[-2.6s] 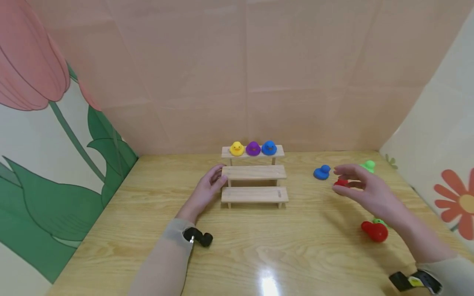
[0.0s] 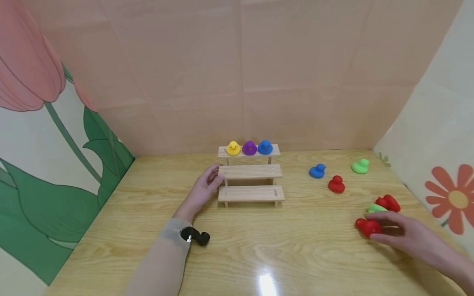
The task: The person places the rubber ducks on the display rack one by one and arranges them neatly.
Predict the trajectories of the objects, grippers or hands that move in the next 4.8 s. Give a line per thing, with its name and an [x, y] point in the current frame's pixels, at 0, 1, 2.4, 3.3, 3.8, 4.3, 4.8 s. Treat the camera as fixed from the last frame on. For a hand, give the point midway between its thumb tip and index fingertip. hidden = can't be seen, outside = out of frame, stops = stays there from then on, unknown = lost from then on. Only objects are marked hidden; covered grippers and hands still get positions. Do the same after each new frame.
red rubber duck: [369, 228] [368, 228] [329, 204] [295, 181] [273, 176] [257, 169] [250, 167]
right hand: [377, 226] [374, 226] [338, 205] [306, 184] [283, 179] [268, 172] [259, 169]

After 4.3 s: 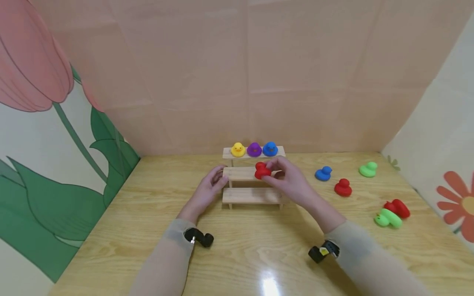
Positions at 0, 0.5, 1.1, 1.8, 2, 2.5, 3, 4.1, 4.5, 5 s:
red rubber duck: [262, 171] [254, 169] [254, 168] [257, 170] [255, 171] [252, 171] [250, 171] [240, 171] stops
right hand: [273, 174] [264, 171] [263, 170] [268, 172] [266, 176] [265, 175] [258, 171] [247, 170] stops

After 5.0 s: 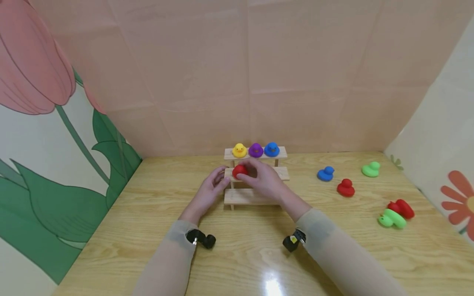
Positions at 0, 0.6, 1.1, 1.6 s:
right hand: [246, 170] [248, 171] [248, 171] [262, 171]

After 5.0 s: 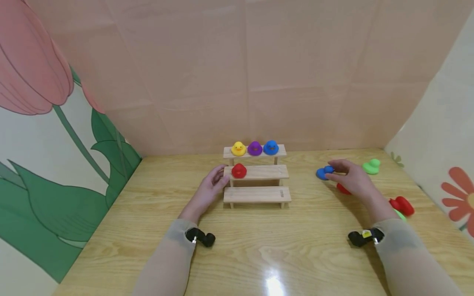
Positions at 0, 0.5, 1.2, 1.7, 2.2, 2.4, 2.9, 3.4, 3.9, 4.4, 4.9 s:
blue rubber duck: [324, 173] [323, 175] [321, 176] [318, 178] [318, 178] [319, 177] [318, 177] [316, 171] [310, 163] [303, 163] [293, 165]
right hand: [335, 168] [335, 170] [332, 174] [329, 177] [328, 175] [326, 175] [326, 175] [324, 168] [321, 163] [316, 162] [304, 165]

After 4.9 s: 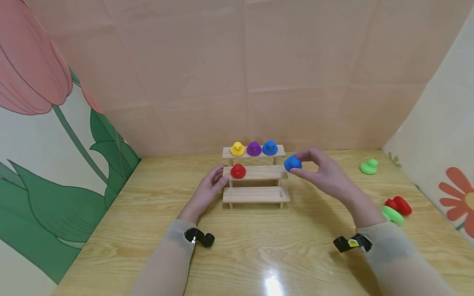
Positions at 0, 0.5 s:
blue rubber duck: [293, 164] [279, 165]
right hand: [303, 165] [288, 166]

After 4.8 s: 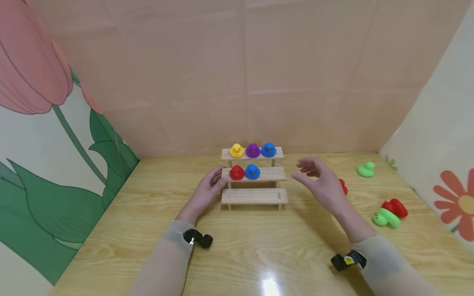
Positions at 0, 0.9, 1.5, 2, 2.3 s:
right hand: [304, 168] [343, 164] [348, 171] [346, 176] [345, 178]

